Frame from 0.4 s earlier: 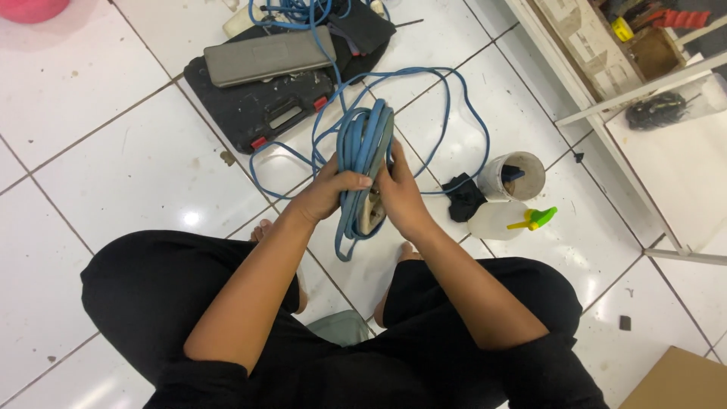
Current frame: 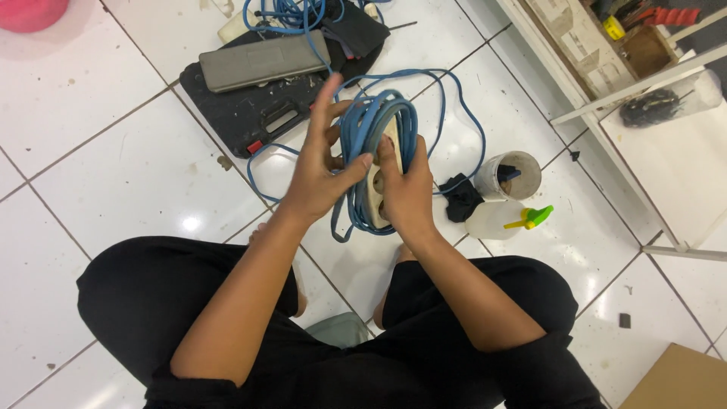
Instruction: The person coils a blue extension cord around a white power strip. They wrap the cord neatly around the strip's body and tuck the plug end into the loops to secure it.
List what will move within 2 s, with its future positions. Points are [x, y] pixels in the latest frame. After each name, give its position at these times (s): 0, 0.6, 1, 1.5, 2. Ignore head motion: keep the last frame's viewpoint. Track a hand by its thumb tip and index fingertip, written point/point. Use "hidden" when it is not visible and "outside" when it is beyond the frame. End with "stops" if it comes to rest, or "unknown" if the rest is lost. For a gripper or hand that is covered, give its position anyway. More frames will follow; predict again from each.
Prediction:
white power strip: [382, 170] [363, 185] [365, 187] [376, 211] [408, 158]
blue extension cord: [363, 131] [351, 122] [354, 122] [340, 153] [389, 126]
left hand: [372, 152]/[337, 80] [343, 113]/[351, 113] [335, 109]/[345, 114] [272, 78]/[281, 83] [344, 149]/[356, 101]
right hand: [381, 138]/[385, 142] [373, 149]/[375, 146] [346, 149]/[362, 161] [354, 196]/[369, 185] [450, 119]/[401, 122]

